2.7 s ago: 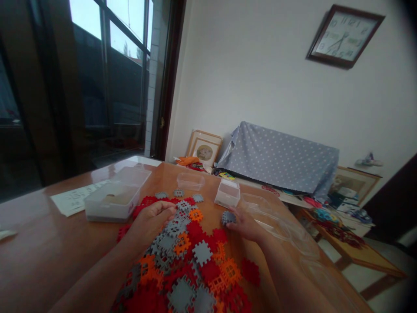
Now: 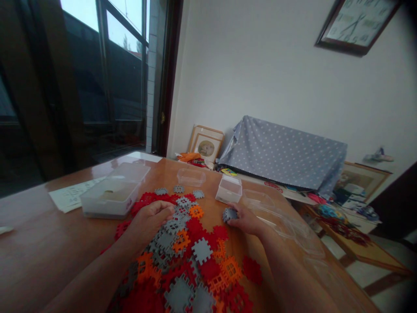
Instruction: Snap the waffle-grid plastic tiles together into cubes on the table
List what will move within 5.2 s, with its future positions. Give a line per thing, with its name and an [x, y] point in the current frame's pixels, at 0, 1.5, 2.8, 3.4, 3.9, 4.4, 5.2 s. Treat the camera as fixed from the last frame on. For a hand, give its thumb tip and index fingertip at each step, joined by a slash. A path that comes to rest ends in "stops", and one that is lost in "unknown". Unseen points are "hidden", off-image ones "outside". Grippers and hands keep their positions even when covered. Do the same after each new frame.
small gray tile: [202, 250] [232, 212] [231, 212] hidden hidden hidden hidden
small red tile: [210, 240] [210, 240] [210, 240] [199, 230] [245, 231] [244, 243] [242, 243]
left hand: [177, 208]/[176, 210] [181, 211]/[181, 214] [173, 209]/[174, 211] [174, 233]/[180, 224] [180, 231]/[181, 228] [181, 230]/[182, 223] [186, 228]/[186, 218]
right hand: [231, 222]/[228, 204] [235, 218]/[233, 207] [212, 228]/[209, 217] [203, 231]/[198, 231] [252, 230]/[248, 231] [250, 242]/[250, 237] [257, 278]/[257, 263]

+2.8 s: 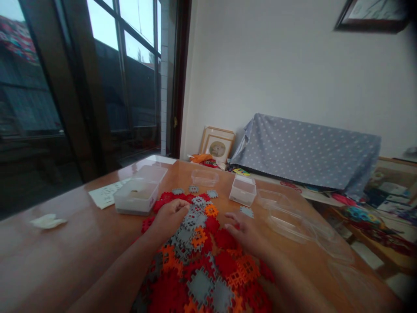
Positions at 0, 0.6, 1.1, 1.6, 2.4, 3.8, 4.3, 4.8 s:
small red tile: [222, 237] [215, 227] [262, 230] [261, 242] stops
stack of small red tiles: [267, 271] [267, 271] [267, 271] [267, 271] [270, 267] [270, 266] [273, 269] [275, 267]
left hand: [191, 207]/[192, 208] [193, 229]/[198, 221] [198, 227]/[199, 224] [199, 226]/[199, 220] [204, 224]/[203, 216] [213, 216]/[211, 210] [212, 214]/[209, 209] [215, 218]/[213, 213]
right hand: [228, 226]/[224, 216] [219, 228]/[215, 228] [269, 228]/[264, 230] [266, 241]/[267, 237] [276, 277]/[276, 263] [278, 283]/[270, 258] [283, 283]/[282, 271] [282, 283]/[281, 269]

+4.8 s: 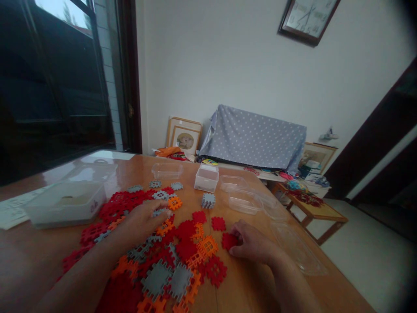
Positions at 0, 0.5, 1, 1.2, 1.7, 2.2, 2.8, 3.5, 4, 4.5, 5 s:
stack of small red tiles: [229, 241] [223, 220] [219, 223] stops
small red tile: [186, 230] [186, 230] [186, 230] [186, 230] [186, 230] [179, 234] [180, 220] [177, 212] [197, 212] [219, 221] [218, 221]
left hand: [171, 211]/[171, 206] [183, 236]/[190, 221] [183, 240]/[190, 224] [183, 239]/[188, 223] [178, 230]/[184, 222] [172, 241]/[181, 237] [171, 221]/[177, 221] [168, 216]/[171, 214] [178, 217]/[180, 211] [171, 206]/[173, 205] [172, 207]/[172, 207]
right hand: [234, 252]/[234, 241] [228, 227]/[223, 218] [223, 229]/[218, 219] [223, 229]/[217, 220] [222, 225]/[220, 212] [200, 239]/[180, 228] [180, 222]/[176, 216] [179, 225]/[185, 202] [198, 222]/[198, 205] [225, 227]/[221, 214] [223, 232]/[220, 211]

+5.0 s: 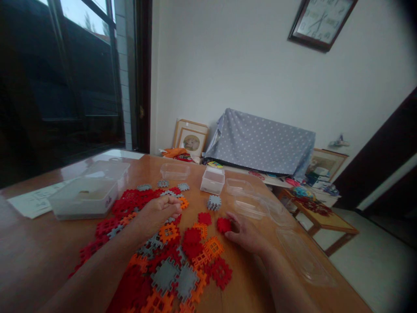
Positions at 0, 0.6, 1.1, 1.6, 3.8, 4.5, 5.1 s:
stack of small red tiles: [223, 226] [225, 226] [226, 223] [205, 223] [194, 204] stops
left hand: [182, 207]/[181, 207] [182, 206]/[182, 206] [183, 207]/[184, 207] [203, 221]/[200, 216] [200, 192]/[198, 194] [141, 199]/[144, 198] [146, 208]/[150, 206]
right hand: [229, 235]/[226, 213] [227, 234]/[224, 219] [227, 232]/[225, 217] [209, 234]/[208, 211] [219, 225]/[214, 213] [207, 233]/[205, 223] [173, 276]/[175, 242]

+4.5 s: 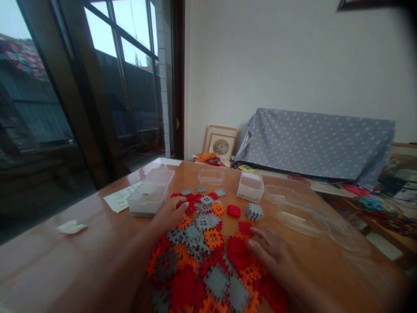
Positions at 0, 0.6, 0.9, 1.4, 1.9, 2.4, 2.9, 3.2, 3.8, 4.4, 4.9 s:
small red tile: [246, 228] [246, 228] [246, 228] [243, 223] [240, 223] [237, 226] [241, 230] [242, 233] [245, 233] [217, 227] [209, 219]
left hand: [189, 203]/[190, 202] [194, 211]/[195, 209] [192, 209]/[194, 208] [190, 209]/[193, 209] [189, 208]/[192, 209] [189, 207]/[191, 210] [191, 208]/[193, 209] [195, 213]/[198, 214] [198, 215]/[201, 216] [207, 225]/[210, 224] [204, 222]/[201, 225]
right hand: [254, 245]/[249, 232] [226, 284]/[223, 248] [248, 226]/[253, 229] [239, 225]/[248, 222] [235, 223]/[240, 223] [245, 236]/[240, 233] [244, 239]/[243, 228] [244, 240]/[245, 231] [245, 240]/[246, 231] [217, 225]/[220, 217] [210, 231]/[212, 214]

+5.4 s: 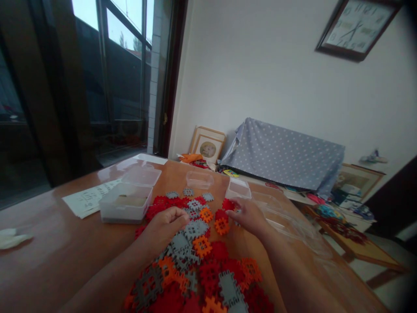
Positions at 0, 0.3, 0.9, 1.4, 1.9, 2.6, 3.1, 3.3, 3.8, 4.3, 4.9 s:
small red tile: [229, 205] [228, 205] [224, 211] [222, 214] hidden hidden hidden hidden hidden hidden hidden
small red tile: [219, 250] [219, 250] [219, 250] [219, 250] [219, 250] [219, 250] [219, 250] [219, 250] [221, 249] [216, 243] [205, 232]
left hand: [190, 216]/[188, 223] [190, 218]/[187, 225] [188, 218]/[187, 224] [189, 219]/[187, 225] [189, 220]/[187, 226] [189, 220]/[187, 225] [189, 222]/[188, 225] [192, 225]/[191, 228] [195, 228]/[193, 233] [205, 253]/[216, 233] [202, 230]/[198, 233]
right hand: [229, 212]/[227, 204] [229, 210]/[229, 203] [225, 218]/[227, 210] [223, 221]/[227, 212] [223, 223]/[218, 207] [225, 225]/[216, 205] [231, 237]/[228, 236] [221, 252]/[228, 247] [228, 247]/[227, 248] [220, 238]/[223, 238] [210, 249]/[215, 222]

